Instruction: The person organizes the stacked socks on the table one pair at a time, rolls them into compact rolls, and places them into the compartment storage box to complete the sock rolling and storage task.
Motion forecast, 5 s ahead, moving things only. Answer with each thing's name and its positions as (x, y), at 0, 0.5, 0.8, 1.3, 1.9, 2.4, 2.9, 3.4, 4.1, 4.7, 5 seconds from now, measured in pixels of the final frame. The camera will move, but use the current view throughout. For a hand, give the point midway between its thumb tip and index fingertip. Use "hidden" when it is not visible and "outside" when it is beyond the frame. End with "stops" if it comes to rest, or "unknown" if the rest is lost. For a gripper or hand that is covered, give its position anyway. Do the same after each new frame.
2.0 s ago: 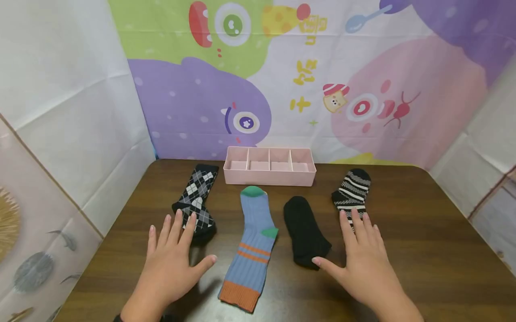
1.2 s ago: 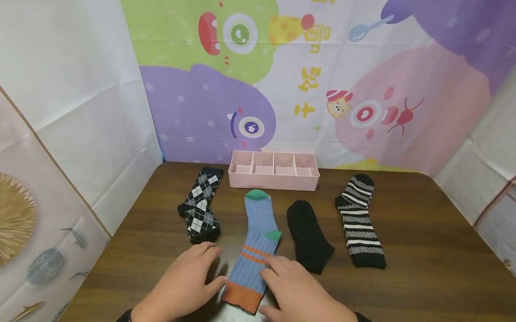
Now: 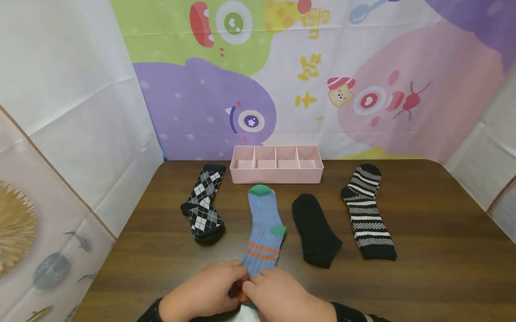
blue socks with orange stripes and green toes: (264, 243) (265, 243) (264, 242) (259, 247) (259, 246) (259, 246) (259, 243) (258, 242) (253, 249) stops
left hand: (241, 288) (240, 289) (241, 281) (243, 284) (240, 287) (239, 283) (239, 278) (241, 275) (245, 275) (244, 270) (244, 268)
right hand: (251, 295) (254, 286) (254, 280) (246, 295) (250, 282) (253, 293) (252, 278) (249, 271) (252, 279) (254, 274) (252, 269)

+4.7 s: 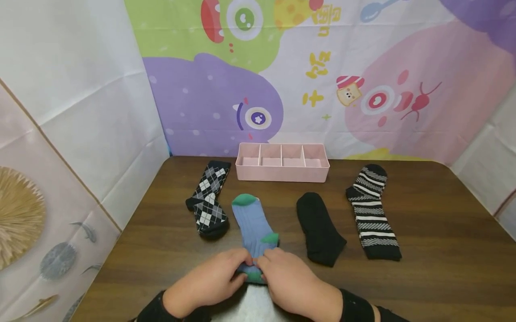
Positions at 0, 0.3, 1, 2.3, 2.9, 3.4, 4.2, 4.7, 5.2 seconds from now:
blue socks with orange stripes and green toes: (257, 241) (256, 242) (253, 244) (253, 244) (252, 244) (252, 245) (252, 247) (252, 249) (250, 252)

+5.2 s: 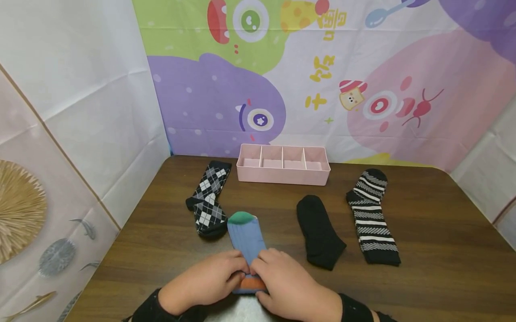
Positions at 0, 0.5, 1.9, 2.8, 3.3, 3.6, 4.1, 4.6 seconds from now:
left hand: (244, 272) (245, 267) (241, 266) (245, 266) (244, 264) (243, 265) (241, 261) (241, 258)
right hand: (252, 280) (252, 275) (251, 270) (255, 262) (252, 272) (251, 269) (252, 259) (250, 269)

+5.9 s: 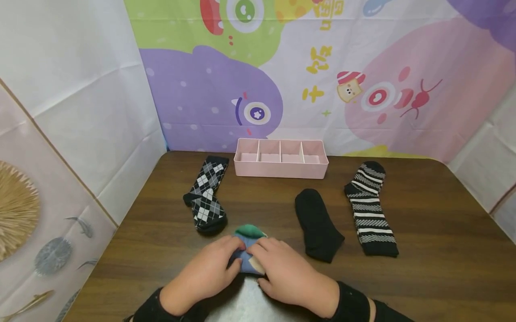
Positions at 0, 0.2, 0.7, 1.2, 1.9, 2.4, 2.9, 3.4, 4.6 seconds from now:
right hand: (250, 260) (251, 260) (250, 257) (251, 255) (260, 252) (253, 254) (253, 261) (255, 254) (262, 245)

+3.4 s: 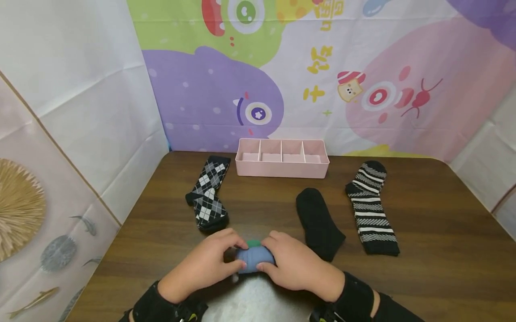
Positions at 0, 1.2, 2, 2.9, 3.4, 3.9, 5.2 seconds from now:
blue socks with orange stripes and green toes: (254, 258) (258, 256) (255, 259) (268, 253) (269, 248) stops
left hand: (246, 252) (249, 249) (246, 254) (256, 259) (262, 263) (258, 252) (239, 143)
right hand: (256, 253) (263, 243) (256, 257) (270, 239) (267, 244) stops

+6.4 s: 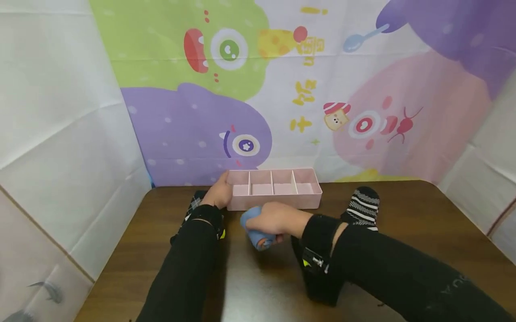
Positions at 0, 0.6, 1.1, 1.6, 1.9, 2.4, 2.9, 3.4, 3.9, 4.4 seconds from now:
blue socks with orange stripes and green toes: (257, 226) (234, 181) (238, 180) (234, 179) (232, 179) (233, 184) stops
left hand: (227, 174) (229, 178) (226, 175) (227, 175) (226, 174) (226, 175) (222, 177) (211, 205) (234, 244) (268, 250)
right hand: (253, 225) (234, 177) (241, 168) (230, 182) (234, 185) (235, 193) (230, 203) (214, 249) (240, 295) (298, 291)

